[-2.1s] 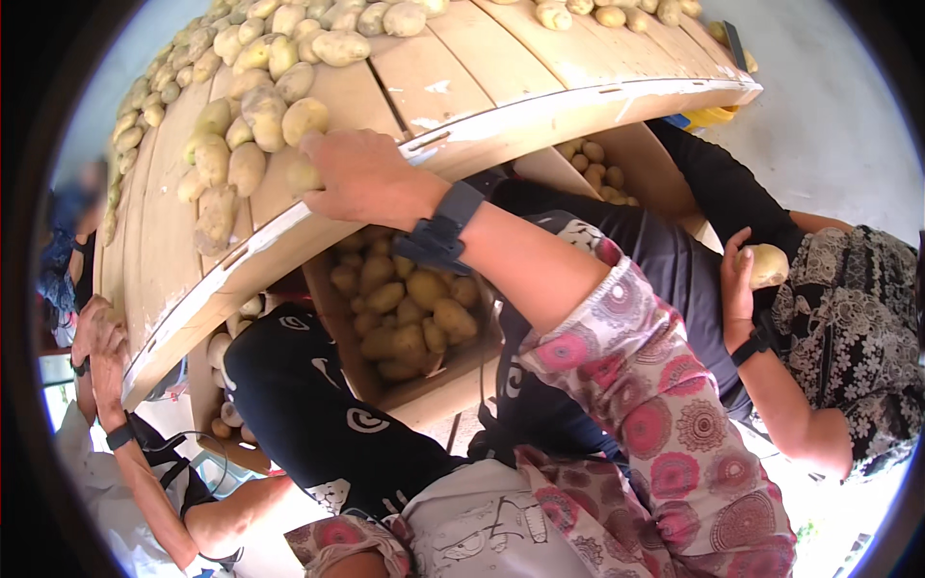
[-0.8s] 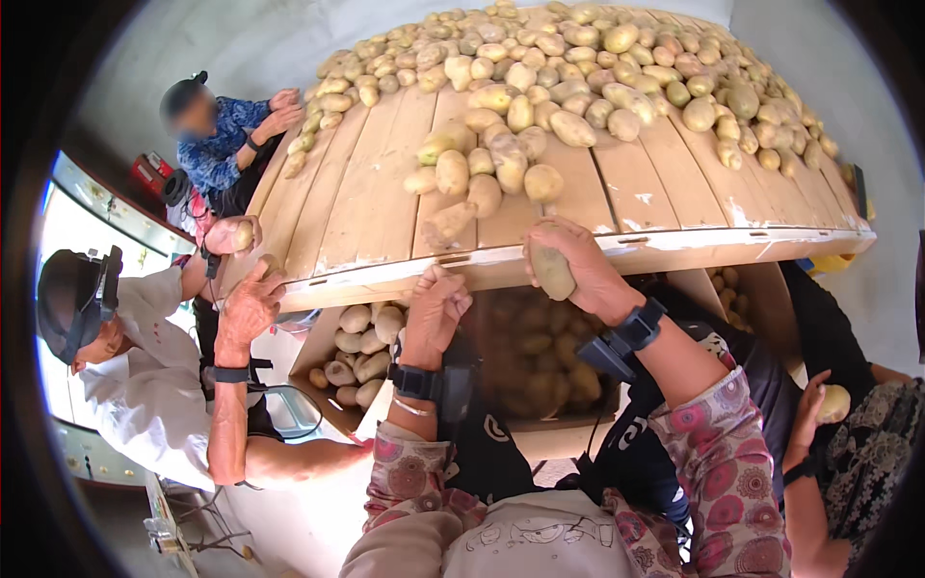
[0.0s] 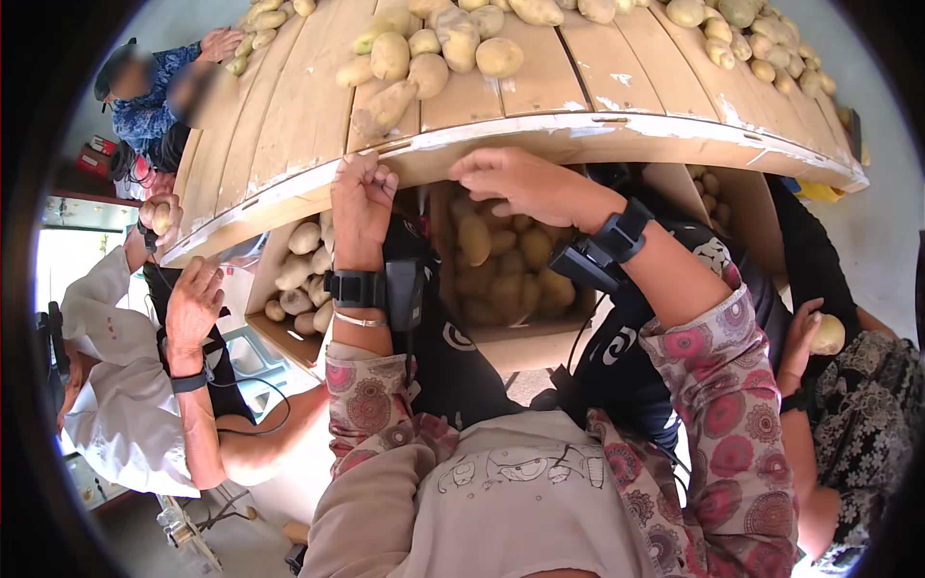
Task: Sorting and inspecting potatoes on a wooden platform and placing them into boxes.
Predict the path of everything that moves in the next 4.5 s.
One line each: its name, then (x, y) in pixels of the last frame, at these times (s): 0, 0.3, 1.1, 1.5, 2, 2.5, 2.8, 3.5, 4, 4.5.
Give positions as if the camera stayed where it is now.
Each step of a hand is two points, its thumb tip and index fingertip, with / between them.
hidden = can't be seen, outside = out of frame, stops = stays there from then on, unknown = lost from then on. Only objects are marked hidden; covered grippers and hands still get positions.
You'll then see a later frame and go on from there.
knobby elongated brown potato: (384, 110) (384, 110) (384, 100) (379, 98) (427, 104) (494, 113) (555, 202) hidden hidden hidden
left hand: (370, 155)/(361, 167) (352, 160)/(346, 161) (389, 136)/(367, 103) (372, 111)/(369, 111) (372, 105)/(410, 102) (411, 115)/(421, 119) (377, 111)/(381, 112) (366, 126)/(347, 147) (367, 131)/(349, 152) (391, 127)/(371, 146)
right hand: (462, 178)/(454, 182) (498, 89)/(490, 99) (544, 36)/(539, 53) (527, 36)/(521, 57) (459, 83)/(446, 74) (495, 90)/(480, 81) (538, 166)/(533, 162) (554, 56)/(556, 78) (539, 42)/(534, 46) (519, 32)/(505, 43)

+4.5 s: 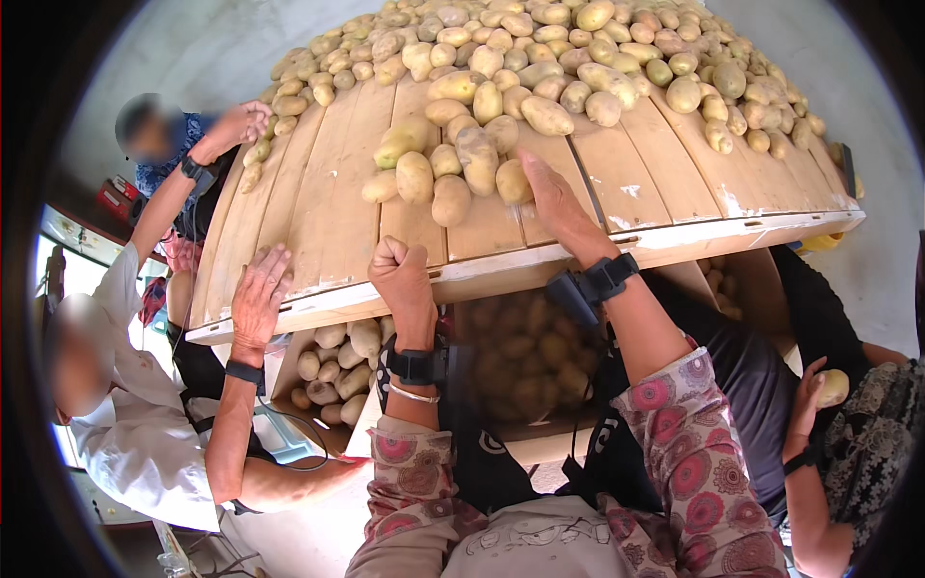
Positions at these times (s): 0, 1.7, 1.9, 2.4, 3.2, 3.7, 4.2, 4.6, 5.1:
round yellow potato: (515, 181) (524, 192) (525, 198) (522, 196) (512, 224) (520, 222) (525, 208) (545, 208) (596, 188)
smooth oblong tan potato: (451, 201) (465, 207) (471, 209) (475, 214) (461, 215) (471, 217) (482, 216) (487, 225) (464, 218)
left hand: (419, 245)/(402, 265) (467, 223)/(448, 195) (486, 222)/(466, 190) (491, 220)/(460, 200) (469, 229)/(453, 197) (487, 227)/(465, 197) (495, 229)/(476, 194) (498, 240)/(478, 205) (482, 231)/(460, 199)
right hand: (531, 154)/(518, 159) (530, 209)/(521, 182) (526, 211)/(532, 177) (539, 188)/(536, 172) (504, 236)/(498, 205) (503, 220)/(510, 204) (513, 215)/(516, 190) (537, 219)/(540, 185) (593, 168)/(597, 156)

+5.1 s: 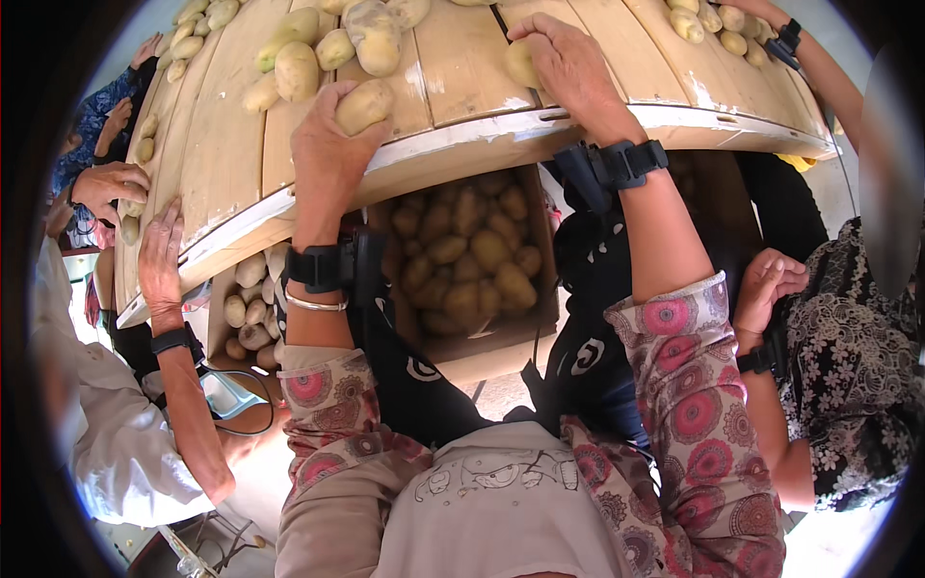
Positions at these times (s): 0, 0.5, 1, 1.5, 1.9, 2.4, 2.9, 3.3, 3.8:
round yellow potato: (523, 62) (505, 68) (583, 74) (541, 174) (506, 225) (520, 249) (545, 229) (573, 213) (555, 207)
smooth oblong tan potato: (363, 107) (363, 117) (326, 142) (313, 260) (306, 248) (307, 267) (313, 291) (323, 311) (329, 295)
left hand: (386, 119)/(359, 88) (379, 132)/(350, 94) (308, 127)/(310, 114) (294, 251)/(313, 205) (282, 236)/(300, 206) (279, 250)/(309, 229) (278, 265)/(320, 240) (286, 292)/(332, 265) (288, 269)/(336, 245)
right hand: (519, 41)/(524, 29) (487, 89)/(501, 47) (586, 45)/(567, 38) (565, 147)/(539, 140) (522, 197)/(495, 199) (527, 211)/(518, 211) (557, 192)/(546, 197) (597, 182)/(579, 185) (587, 178)/(574, 179)

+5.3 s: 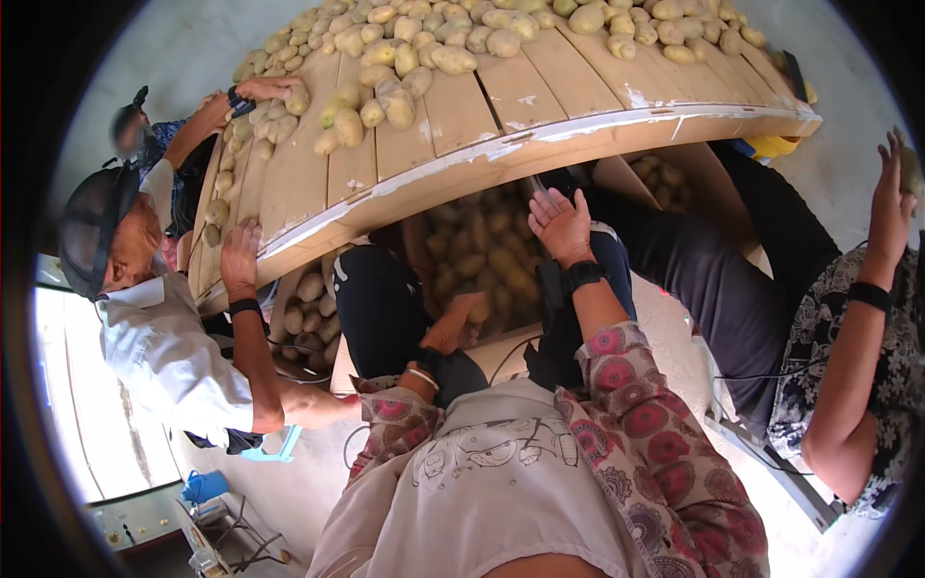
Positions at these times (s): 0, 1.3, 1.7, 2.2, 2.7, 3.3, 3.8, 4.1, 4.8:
large potato with gray patches: (396, 104) (396, 104) (396, 104) (396, 104) (396, 104) (396, 104) (396, 104) (396, 104) (429, 115)
left hand: (480, 296)/(482, 301) (492, 323)/(492, 315) (404, 214)/(385, 201) (385, 198)/(362, 181) (371, 209)/(361, 189) (374, 202)/(349, 186) (383, 193)/(357, 180) (385, 194)/(361, 177) (394, 191)/(374, 170)
right hand: (581, 188)/(549, 189) (576, 192)/(549, 195) (537, 214)/(531, 216) (533, 216)/(527, 217) (512, 223)/(503, 225) (512, 220)/(500, 225) (520, 213)/(507, 221) (523, 219)/(515, 225) (421, 124)/(464, 101)

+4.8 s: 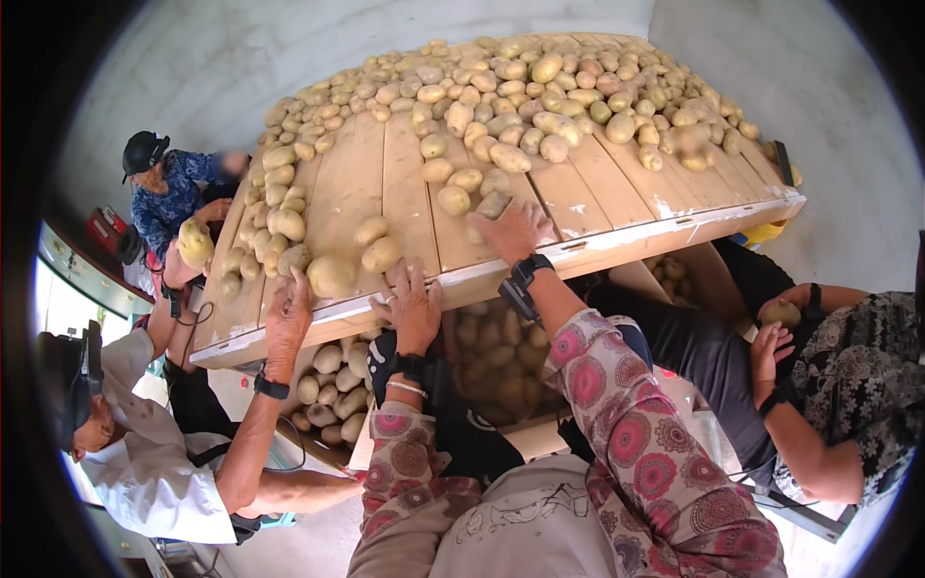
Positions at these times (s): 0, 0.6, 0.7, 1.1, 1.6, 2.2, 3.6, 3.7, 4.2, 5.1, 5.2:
large potato with gray patches: (488, 215) (473, 238) (474, 244) (480, 263) (484, 282) (499, 295) (524, 333) (522, 333) (523, 331) (547, 326) (551, 328)
left hand: (436, 287)/(414, 262) (433, 290)/(416, 264) (429, 292)/(417, 267) (422, 302)/(417, 278) (426, 308)/(424, 286) (430, 317)/(427, 295) (504, 341)/(489, 300) (497, 341)/(484, 305) (465, 342)/(475, 309) (378, 328)/(380, 320) (380, 334)/(382, 326)
right hand: (471, 221)/(510, 200) (464, 260)/(497, 206) (465, 266)/(497, 211) (472, 281)/(505, 228) (510, 267)/(469, 247) (535, 273)/(462, 263) (531, 337)/(525, 297) (532, 338)/(517, 305) (526, 343)/(520, 298) (546, 323)/(550, 311) (548, 321)/(559, 306)

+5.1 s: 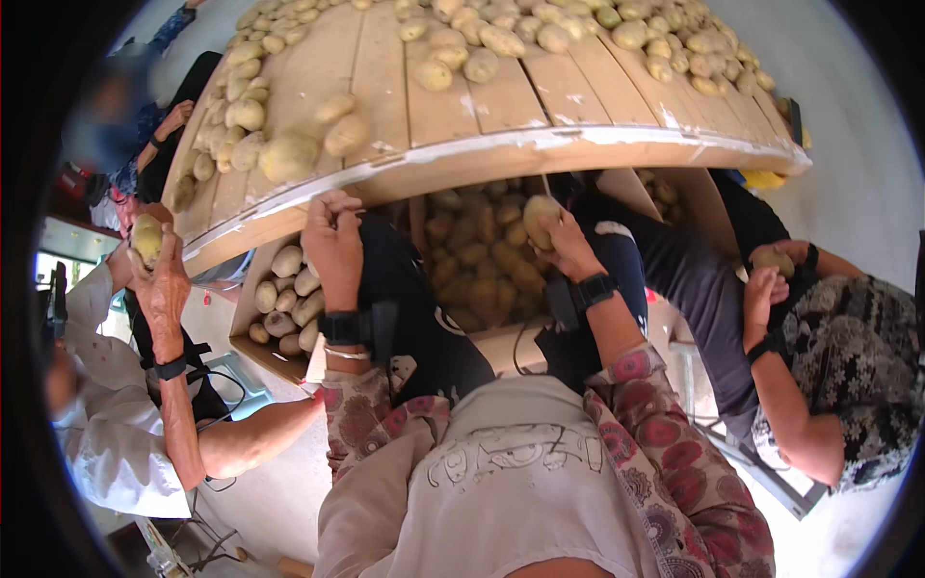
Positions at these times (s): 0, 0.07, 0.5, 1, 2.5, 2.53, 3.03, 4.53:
oval yellow potato with crease: (347, 136) (347, 136) (347, 136) hidden (423, 172) (424, 172) (425, 179) (452, 174)
left hand: (347, 209)/(350, 199) (350, 216)/(352, 206) (358, 209)/(353, 195) (378, 144)/(364, 108) (434, 197)/(419, 150) (434, 197)/(417, 150) (444, 205)/(421, 154) (449, 173)/(444, 146)
right hand: (539, 220)/(543, 209) (541, 219)/(554, 205) (529, 230)/(542, 200) (557, 214)/(546, 209) (476, 143)/(445, 150) (477, 144)/(445, 151) (463, 169)/(439, 155) (471, 154)/(460, 144)

